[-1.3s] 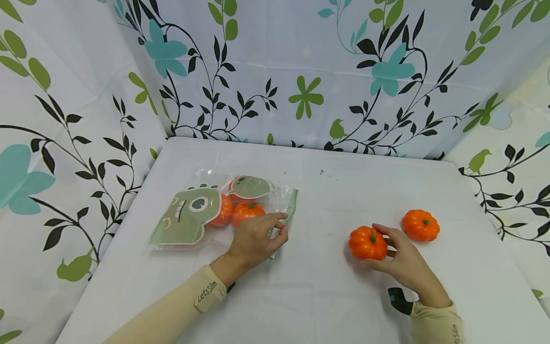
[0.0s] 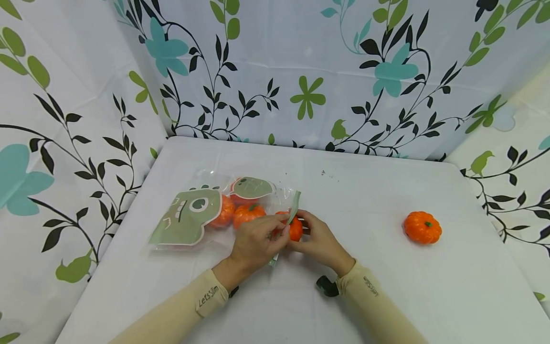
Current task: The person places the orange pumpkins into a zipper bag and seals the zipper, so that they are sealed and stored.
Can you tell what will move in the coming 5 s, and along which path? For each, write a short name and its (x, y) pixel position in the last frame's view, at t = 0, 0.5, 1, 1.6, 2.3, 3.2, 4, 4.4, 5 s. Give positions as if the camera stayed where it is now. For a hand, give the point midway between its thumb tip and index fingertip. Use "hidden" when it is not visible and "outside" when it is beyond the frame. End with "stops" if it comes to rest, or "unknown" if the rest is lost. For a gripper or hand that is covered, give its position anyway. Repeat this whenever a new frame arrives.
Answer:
clear zipper bag with green monster print: (225, 215) (225, 213) (226, 214) (227, 216) (226, 217) (219, 234) (216, 235) (218, 234) (220, 233)
small orange pumpkin: (289, 227) (280, 219) (280, 209) (278, 207) (277, 207) (256, 203) stops
small orange pumpkin: (249, 217) (249, 217) (249, 218) (249, 223) (247, 223) (240, 232) (215, 234) (219, 232) (219, 232)
right hand: (281, 226) (276, 222) (281, 212) (283, 206) (291, 217) (272, 213) (279, 217) (332, 204) (408, 200)

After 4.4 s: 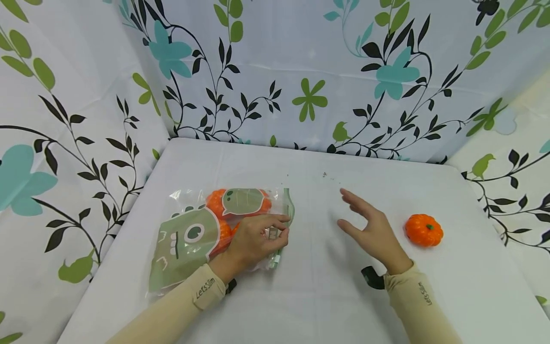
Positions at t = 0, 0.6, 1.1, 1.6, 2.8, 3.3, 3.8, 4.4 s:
clear zipper bag with green monster print: (220, 235) (223, 234) (223, 233) (223, 233) (223, 233) (222, 232) (224, 229) (223, 218)
small orange pumpkin: (256, 203) (256, 203) (256, 203) (256, 203) (256, 203) (256, 203) (256, 203) (233, 194)
small orange pumpkin: (424, 230) (424, 230) (424, 230) (425, 228) (356, 217) (305, 225) (291, 231) (276, 217)
small orange pumpkin: (218, 234) (218, 234) (218, 234) (218, 234) (218, 234) (218, 234) (218, 234) (240, 232)
right hand: (334, 206) (410, 202) (426, 215) (421, 226) (351, 219) (299, 226) (283, 232) (275, 229)

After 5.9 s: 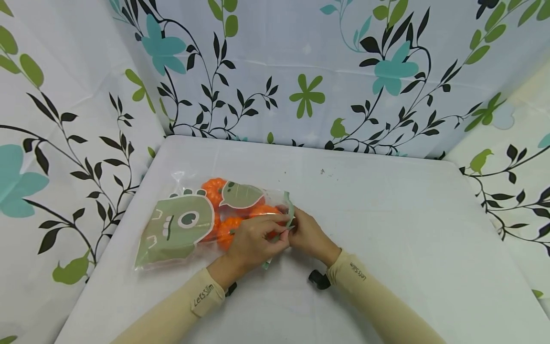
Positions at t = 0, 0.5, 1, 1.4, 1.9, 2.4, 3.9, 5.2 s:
small orange pumpkin: (216, 193) (211, 200) (209, 199) stops
small orange pumpkin: (265, 219) (260, 223) (249, 216) (245, 213) (239, 220) (242, 216) (259, 224) (259, 224)
small orange pumpkin: (231, 232) (228, 243) stops
right hand: (276, 221) (273, 225) (269, 228) (265, 220) (266, 224) (269, 224) (291, 222) (289, 247)

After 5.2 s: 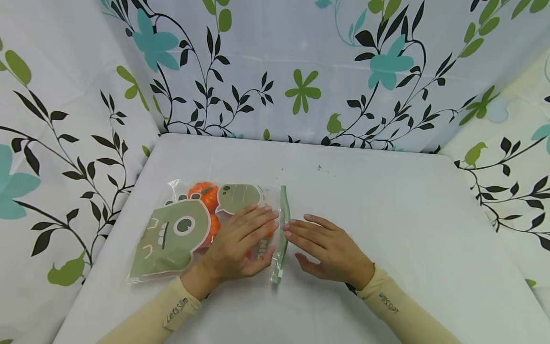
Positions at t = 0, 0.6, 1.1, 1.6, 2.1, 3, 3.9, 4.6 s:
left hand: (272, 235) (275, 287) (271, 284) (271, 276) stops
right hand: (287, 244) (279, 267) (276, 273) (276, 270) (276, 266) (277, 245) (275, 225) (278, 206)

